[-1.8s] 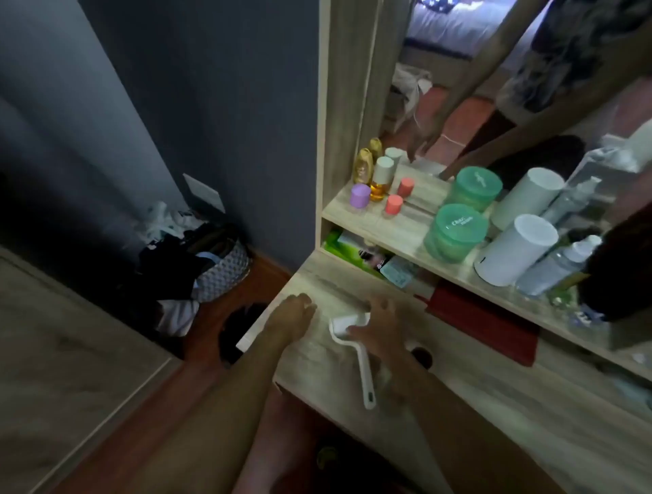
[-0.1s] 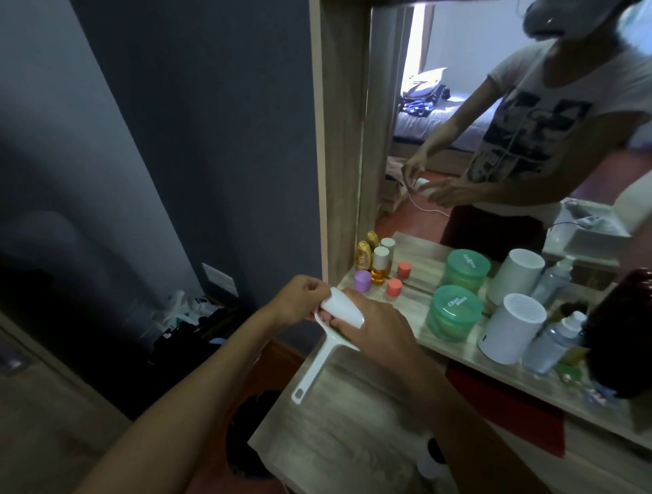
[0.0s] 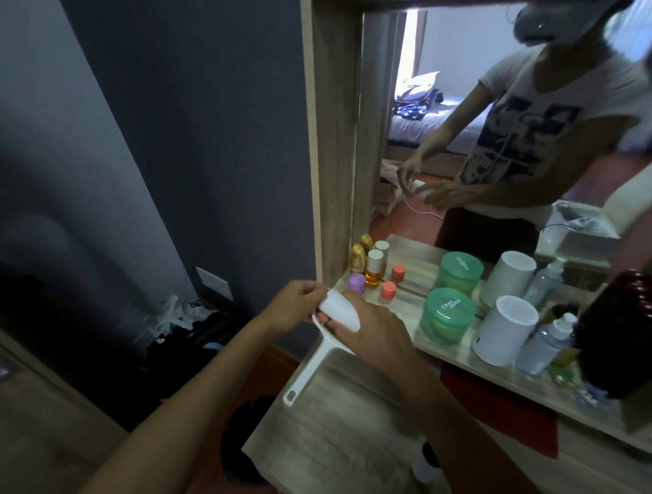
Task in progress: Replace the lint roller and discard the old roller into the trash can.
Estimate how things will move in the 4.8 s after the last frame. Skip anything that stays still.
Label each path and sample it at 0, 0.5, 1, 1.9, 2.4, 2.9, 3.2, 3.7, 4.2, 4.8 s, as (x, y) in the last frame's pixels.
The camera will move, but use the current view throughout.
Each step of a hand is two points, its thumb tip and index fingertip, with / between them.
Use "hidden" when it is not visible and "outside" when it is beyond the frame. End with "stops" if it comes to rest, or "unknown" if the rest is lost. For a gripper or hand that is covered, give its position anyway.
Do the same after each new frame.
white lint roller handle: (326, 347) (350, 350) (348, 364) (346, 356) (349, 363) (343, 356) (337, 361) (342, 386) (346, 405) (346, 405)
white lint roll: (340, 310) (350, 310) (346, 322) (343, 309) (351, 318) (347, 318) (373, 292) (383, 318) (390, 330) (325, 352)
left hand: (327, 291)/(333, 300) (336, 295)/(346, 310) (333, 314)/(335, 326) (334, 277)/(341, 302) (334, 296)/(342, 319) (333, 306)/(336, 327) (325, 302)/(336, 321) (317, 370)/(325, 394) (337, 356)/(340, 362) (305, 360)/(327, 364)
right hand: (348, 317)/(356, 307) (332, 320)/(341, 295) (338, 327)/(337, 294) (330, 316)/(326, 285) (340, 315)/(338, 294) (336, 317)/(338, 298) (361, 290)/(366, 284) (379, 297)/(365, 309) (390, 311)/(384, 315) (315, 346)/(326, 321)

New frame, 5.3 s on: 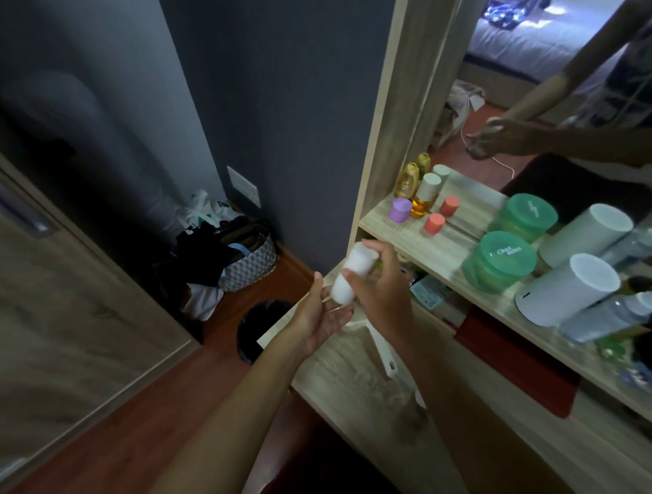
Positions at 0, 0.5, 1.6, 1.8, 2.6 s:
white lint roll: (354, 273) (358, 282) (379, 291) (355, 294) (307, 301)
white round end cap: hidden (331, 298) (326, 334) stops
white round end cap: hidden hidden (408, 288) (396, 300) (354, 342)
left hand: (318, 275)/(346, 290) (323, 284)/(334, 287) (325, 290)/(330, 300) (348, 282)/(348, 282) (299, 287)/(295, 292)
right hand: (344, 271)/(362, 244) (364, 273)/(373, 250) (389, 281)/(393, 279) (368, 288)/(367, 287) (347, 339)/(349, 338)

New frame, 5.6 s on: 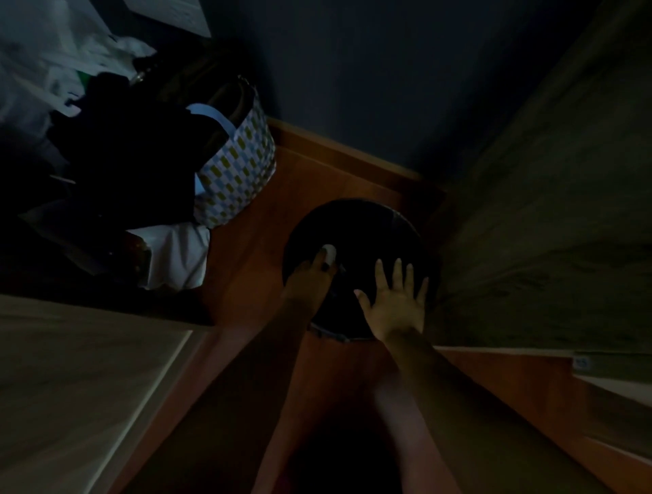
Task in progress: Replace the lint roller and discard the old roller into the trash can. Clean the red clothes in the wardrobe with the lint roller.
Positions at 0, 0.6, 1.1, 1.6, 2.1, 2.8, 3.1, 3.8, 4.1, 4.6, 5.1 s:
white lint roll: (329, 256) (344, 288) (344, 288) (344, 288) hidden hidden hidden hidden hidden hidden hidden
left hand: (328, 278)/(334, 256) (286, 318)/(285, 256) unknown
right hand: (360, 287)/(382, 258) (356, 284)/(384, 235) unknown

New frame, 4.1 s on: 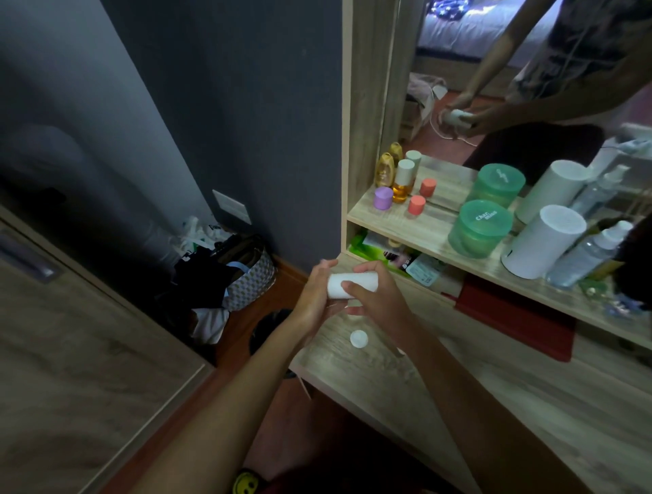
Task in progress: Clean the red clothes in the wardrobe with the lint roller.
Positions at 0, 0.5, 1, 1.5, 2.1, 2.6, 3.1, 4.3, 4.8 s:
white lint roller handle: (376, 317) (376, 317) (376, 317) (376, 317) (376, 317) (376, 317) (376, 317) (346, 271) (351, 260)
white lint roll: (352, 285) (306, 298) (316, 292) (324, 281) (332, 276) (323, 281) (314, 287) (313, 256) (316, 246)
white round end cap: (359, 338) (355, 339) (343, 281) hidden hidden hidden hidden hidden hidden
left hand: (324, 259)/(342, 264) (278, 276)/(289, 289) (287, 272)/(304, 286) (292, 270)/(313, 281) (308, 272)/(317, 279) (325, 272)/(335, 263) (317, 282)/(335, 270) (305, 241)/(319, 230) (307, 232)/(321, 218)
right hand: (344, 281)/(352, 271) (354, 348)/(353, 339) (350, 280)/(346, 276) (348, 274)/(345, 265) (347, 268)/(350, 262) (340, 265)/(340, 264) (344, 264)/(347, 268) (306, 300)/(340, 260) (302, 295)/(344, 247)

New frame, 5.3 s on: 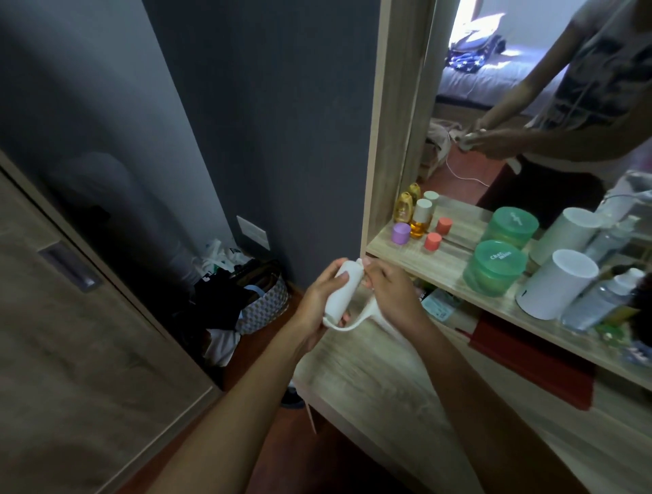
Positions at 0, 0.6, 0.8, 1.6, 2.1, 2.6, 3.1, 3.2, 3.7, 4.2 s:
white lint roller handle: (374, 311) (372, 305) (372, 303) (355, 270) (260, 204) (69, 189) (76, 196) (81, 196) (55, 204) outside
white lint roll: (343, 290) (341, 283) (344, 281) (332, 249) (236, 173) (38, 154) (57, 168) (63, 170) (27, 177) outside
wooden sliding wardrobe door: (87, 351) (87, 351) (87, 351) (87, 351) (87, 351) (87, 351) outside outside outside outside
left hand: (348, 272)/(356, 265) (350, 273)/(357, 257) (353, 269)/(362, 251) (335, 234)/(339, 215) (198, 185)/(193, 158) outside (34, 254)/(3, 210) (49, 254)/(6, 209) (41, 255)/outside outside
right hand: (363, 259)/(352, 268) (368, 249)/(362, 273) (369, 247)/(357, 268) (332, 262)/(349, 226) (245, 217)/(255, 244) (65, 202)/(82, 225) (70, 205)/(77, 222) (74, 207)/(82, 223) (48, 218)/(53, 223) outside

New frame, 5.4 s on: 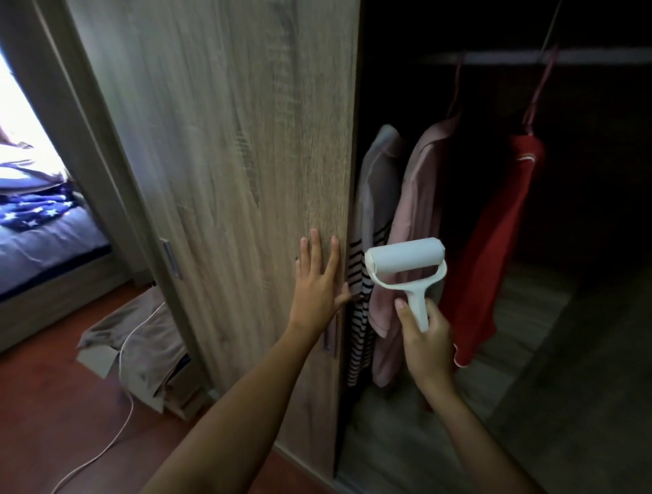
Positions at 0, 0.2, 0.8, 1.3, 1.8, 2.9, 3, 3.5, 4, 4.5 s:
white lint roller handle: (416, 295) (401, 290) (388, 297) (470, 288) (609, 245) (472, 246) (449, 278) (410, 334) (397, 361) (503, 238)
white lint roll: (405, 255) (391, 256) (375, 262) (459, 240) (605, 206) (465, 211) (439, 247) (398, 310) (382, 343) (494, 204)
wooden sliding wardrobe door: (244, 204) (226, 202) (195, 206) (357, 132) stops
red polo shirt on a hanger: (489, 250) (489, 250) (489, 250) (489, 250) (496, 260) (470, 247) (468, 243) (472, 237) (488, 237) (473, 248)
left hand: (349, 286)/(332, 238) (331, 280)/(314, 235) (312, 269)/(291, 227) (357, 266)/(350, 222) (480, 255)/(472, 259) (401, 237)/(378, 252) (395, 240)/(371, 251) (382, 235)/(383, 242) (405, 224)/(398, 230) (386, 237)/(438, 186)
right hand: (400, 302)/(400, 313) (389, 296)/(389, 313) (376, 304)/(378, 321) (448, 291)/(444, 307) (600, 247)/(590, 257) (467, 252)/(461, 253) (445, 282)/(439, 284) (409, 353)/(411, 340) (401, 375)/(399, 361) (496, 252)/(502, 240)

